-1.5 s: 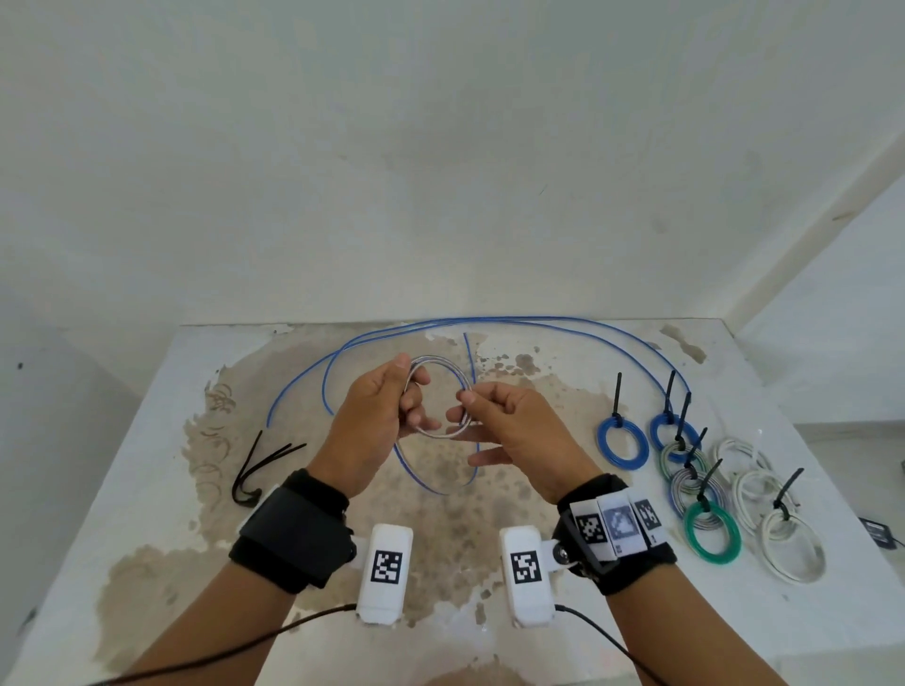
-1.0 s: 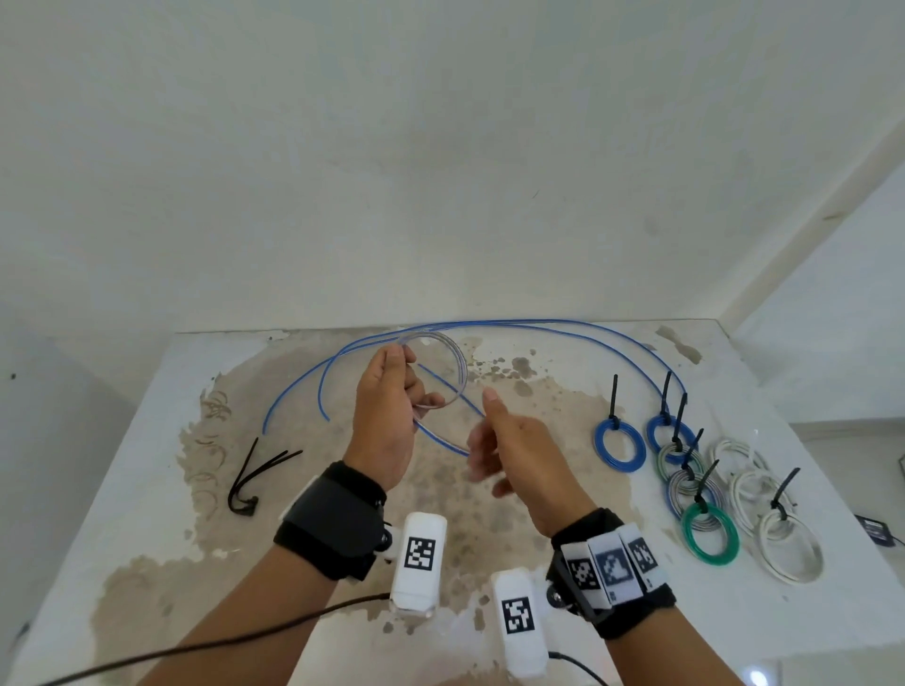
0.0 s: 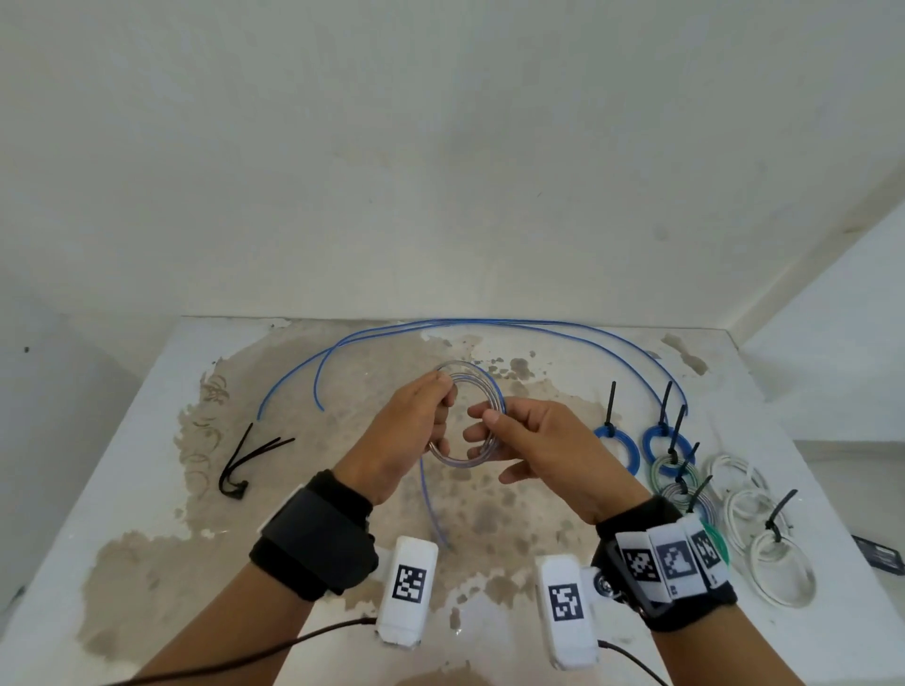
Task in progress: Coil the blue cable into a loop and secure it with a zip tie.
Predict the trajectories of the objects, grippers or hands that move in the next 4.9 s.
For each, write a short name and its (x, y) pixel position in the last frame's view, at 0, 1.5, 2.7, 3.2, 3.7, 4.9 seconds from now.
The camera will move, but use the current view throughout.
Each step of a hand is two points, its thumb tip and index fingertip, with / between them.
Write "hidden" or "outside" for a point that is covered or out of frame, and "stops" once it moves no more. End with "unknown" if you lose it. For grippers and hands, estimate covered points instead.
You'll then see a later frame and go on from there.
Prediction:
blue and silver cable: (465, 413) (496, 428) (486, 411) (431, 346) (457, 359) (399, 327)
left hand: (448, 380)/(456, 403) (477, 398)/(488, 394) (460, 394)/(470, 393) (400, 348)/(414, 343) (424, 360)/(436, 354) (373, 342)/(389, 338)
right hand: (489, 407)/(471, 412) (510, 389)/(497, 396) (506, 391)/(493, 398) (494, 408)/(484, 458) (505, 359)/(483, 365) (527, 367)/(510, 396)

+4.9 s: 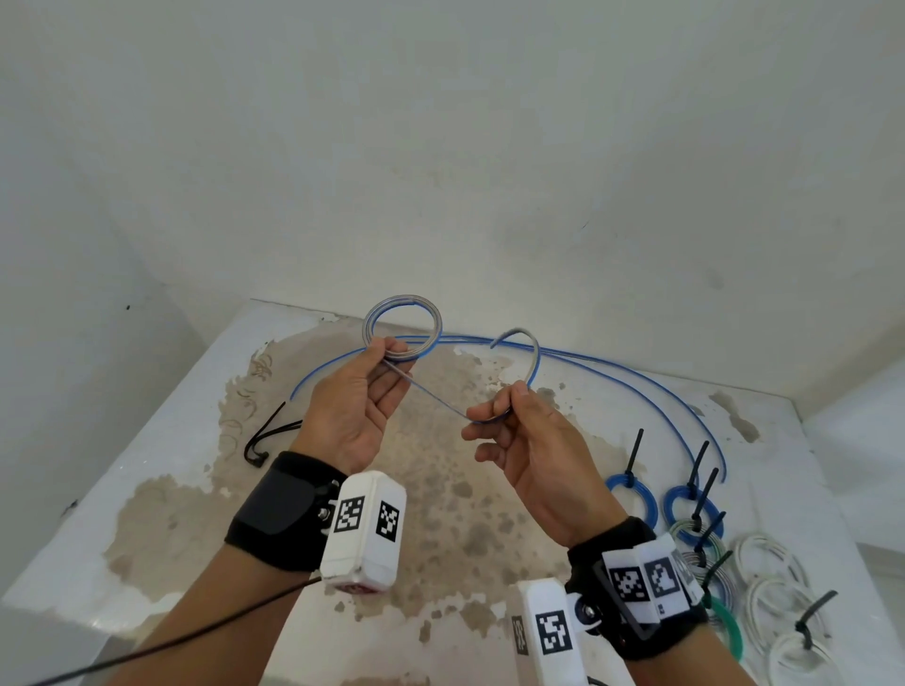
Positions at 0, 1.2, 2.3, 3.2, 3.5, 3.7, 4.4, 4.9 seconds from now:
blue and silver cable: (403, 328) (431, 424) (443, 413) (420, 368) (419, 351) (388, 295) (372, 278) (375, 281)
left hand: (381, 339)/(395, 338) (392, 365)/(380, 387) (415, 390)/(428, 397) (395, 359)/(404, 366) (386, 340)/(396, 342) (370, 308)/(375, 305) (369, 297)/(375, 298) (367, 300)/(373, 300)
right hand: (519, 386)/(494, 411) (452, 399)/(449, 428) (450, 374)/(444, 398) (435, 363)/(424, 378) (466, 339)/(436, 353) (445, 358)/(429, 357) (435, 360)/(413, 362) (470, 343)/(445, 346)

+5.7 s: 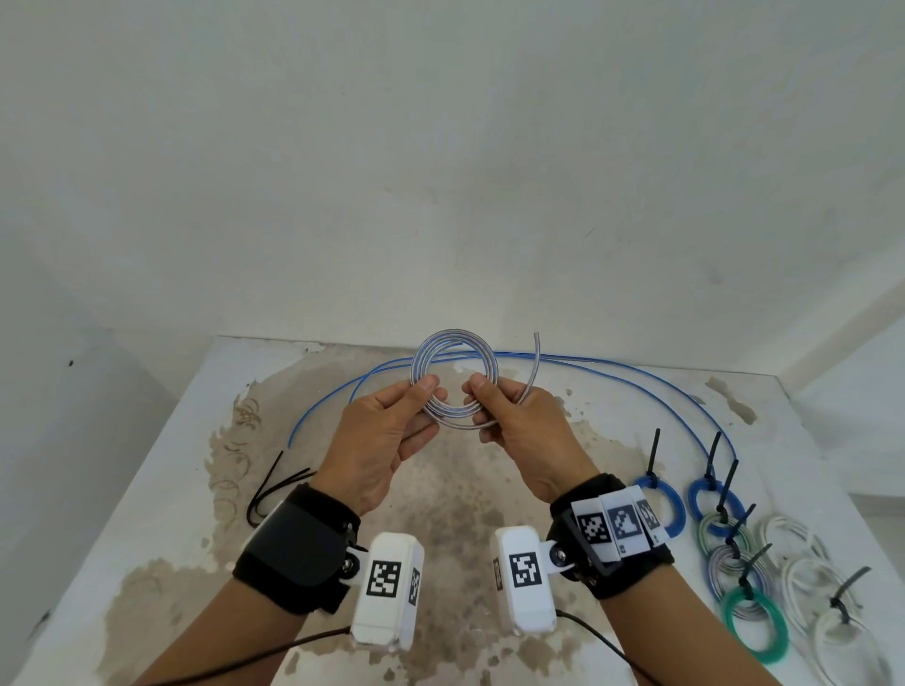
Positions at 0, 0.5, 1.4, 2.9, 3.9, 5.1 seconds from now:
blue and silver cable: (455, 376) (422, 345) (407, 325) (470, 413) (576, 501) (532, 479)
left hand: (430, 378)/(441, 376) (403, 356)/(410, 355) (396, 336)/(403, 337) (443, 406)/(452, 415) (561, 434)/(562, 470) (515, 417)/(513, 446)
right hand: (474, 378)/(462, 391) (501, 369)/(484, 366) (514, 383)/(488, 379) (498, 398)/(498, 381) (596, 463)/(584, 452) (545, 489)/(535, 480)

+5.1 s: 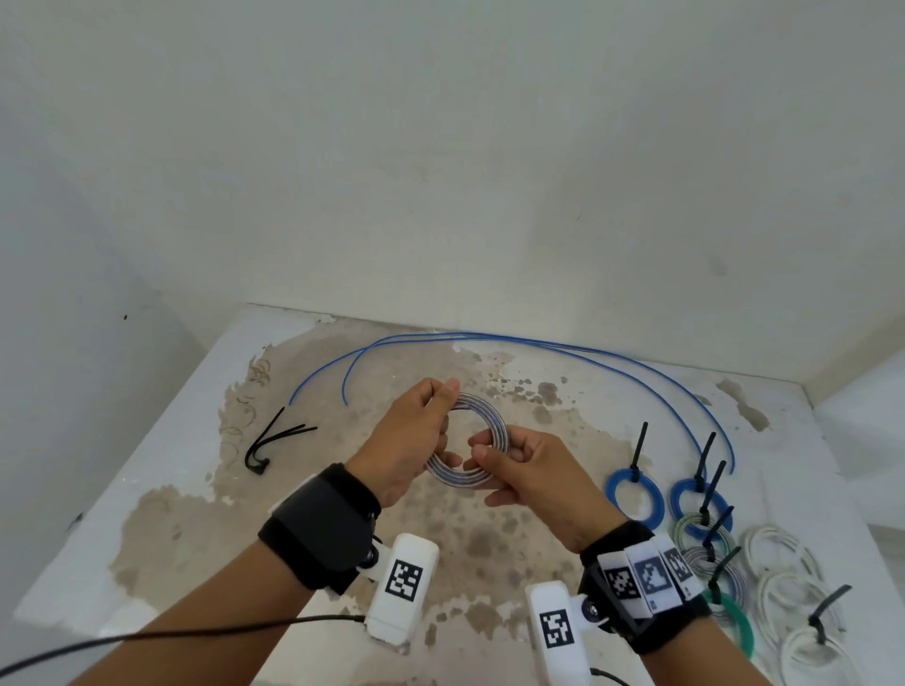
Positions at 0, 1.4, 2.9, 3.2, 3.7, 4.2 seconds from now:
blue and silver cable: (465, 440) (259, 445) (350, 459) (446, 475) (501, 488) (519, 480)
black zip tie: (270, 438) hidden (321, 428) (443, 470) (513, 454) (527, 444)
left hand: (457, 381)/(452, 408) (258, 402)/(258, 422) (353, 413)/(348, 428) (439, 429)/(437, 442) (489, 438)/(499, 450) (513, 428)/(516, 446)
right hand: (475, 449)/(471, 442) (262, 416)/(259, 425) (392, 439)/(373, 434) (474, 461)/(458, 458) (534, 455)/(522, 448) (538, 430)/(532, 422)

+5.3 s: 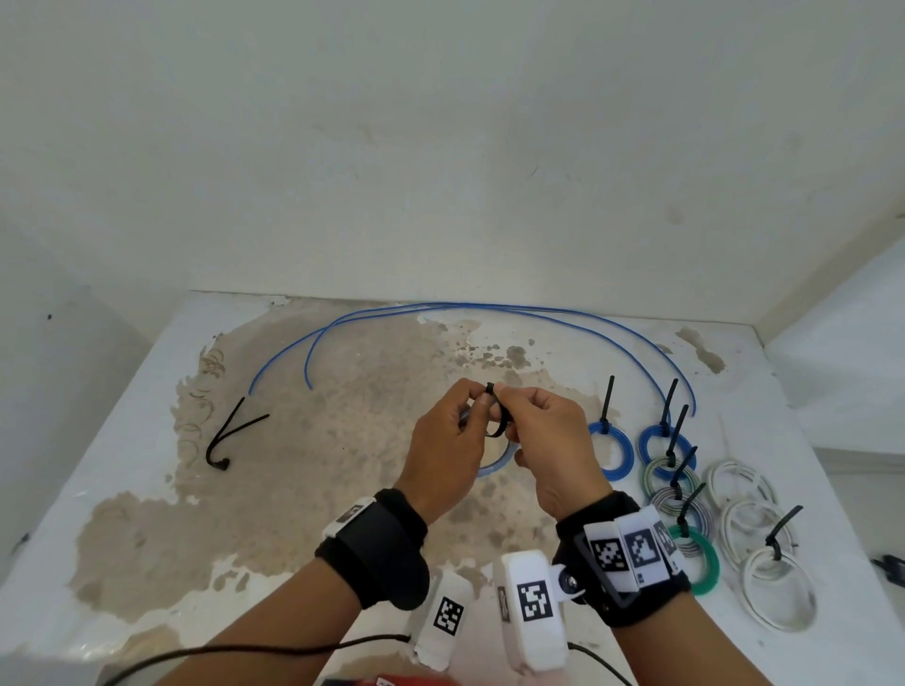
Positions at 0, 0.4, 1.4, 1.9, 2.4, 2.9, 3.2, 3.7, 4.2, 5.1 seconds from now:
blue and silver cable: (491, 447) (484, 453) (475, 467) (475, 463) (475, 453) (470, 449) (475, 450) (482, 453) (483, 448) (494, 430)
black zip tie: (496, 410) (481, 406) (482, 400) (477, 414) (476, 401) (470, 392) (481, 377) (492, 373) (496, 363) (513, 336)
left hand: (482, 396)/(495, 411) (476, 396)/(493, 404) (470, 411)/(469, 426) (469, 406)/(460, 422) (465, 396)/(463, 409) (462, 389)/(457, 402) (471, 396)/(465, 410) (476, 393)/(477, 405) (489, 385)/(482, 408) (504, 361)/(494, 385)
right hand: (499, 383)/(489, 408) (492, 388)/(481, 411) (483, 356)/(480, 370) (474, 374)/(463, 406) (478, 413)/(463, 408) (471, 383)/(453, 402) (471, 381)/(471, 387) (483, 374)/(483, 379) (486, 356)/(488, 370) (506, 328)/(509, 341)

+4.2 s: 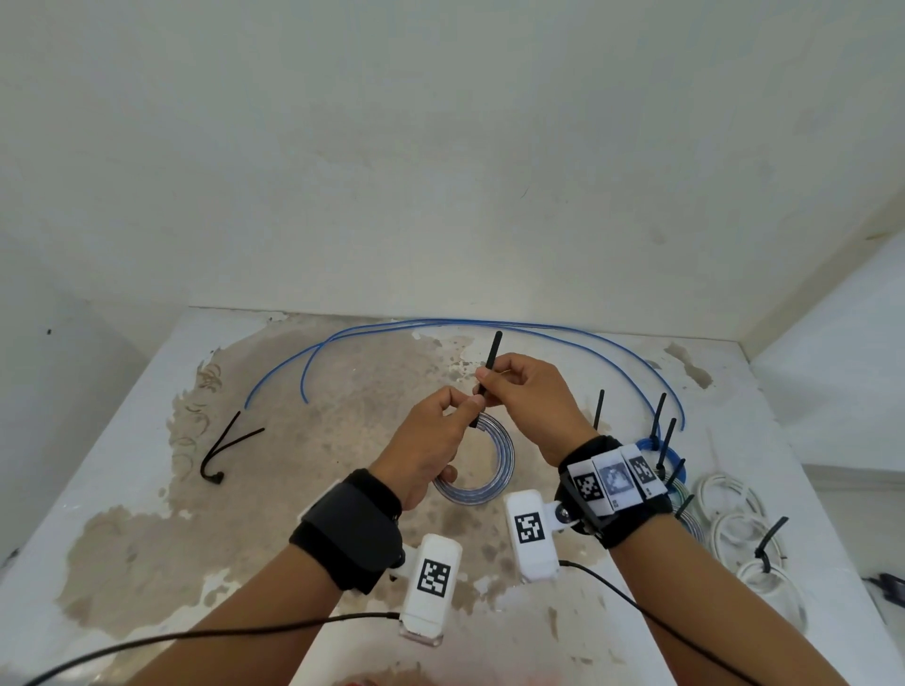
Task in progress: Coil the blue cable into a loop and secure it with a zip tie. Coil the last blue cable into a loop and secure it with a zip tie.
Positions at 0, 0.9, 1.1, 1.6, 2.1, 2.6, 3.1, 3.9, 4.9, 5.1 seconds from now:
blue and silver cable: (474, 458) (486, 439) (492, 445) (444, 470) (391, 503) (442, 487) (571, 523) (605, 493) (590, 451) hidden
black zip tie: (486, 375) (503, 349) (506, 343) (447, 408) (399, 447) (438, 440) (586, 485) (604, 453) (596, 438) hidden
left hand: (480, 396)/(473, 419) (494, 373)/(485, 396) (496, 378)/(488, 400) (442, 407)/(452, 426) (377, 477)/(392, 480) (427, 472)/(441, 482) (485, 531)/(467, 474) (470, 542)/(458, 471) (389, 384)/(388, 374) (379, 338)/(381, 328)
right hand: (477, 369)/(479, 382) (496, 341)/(499, 354) (495, 339)/(500, 354) (459, 462)/(451, 463) (423, 493)/(412, 487) (491, 512)/(465, 491) (568, 545)/(561, 536) (591, 517)/(587, 503) (451, 399)/(446, 407) (463, 345)/(461, 350)

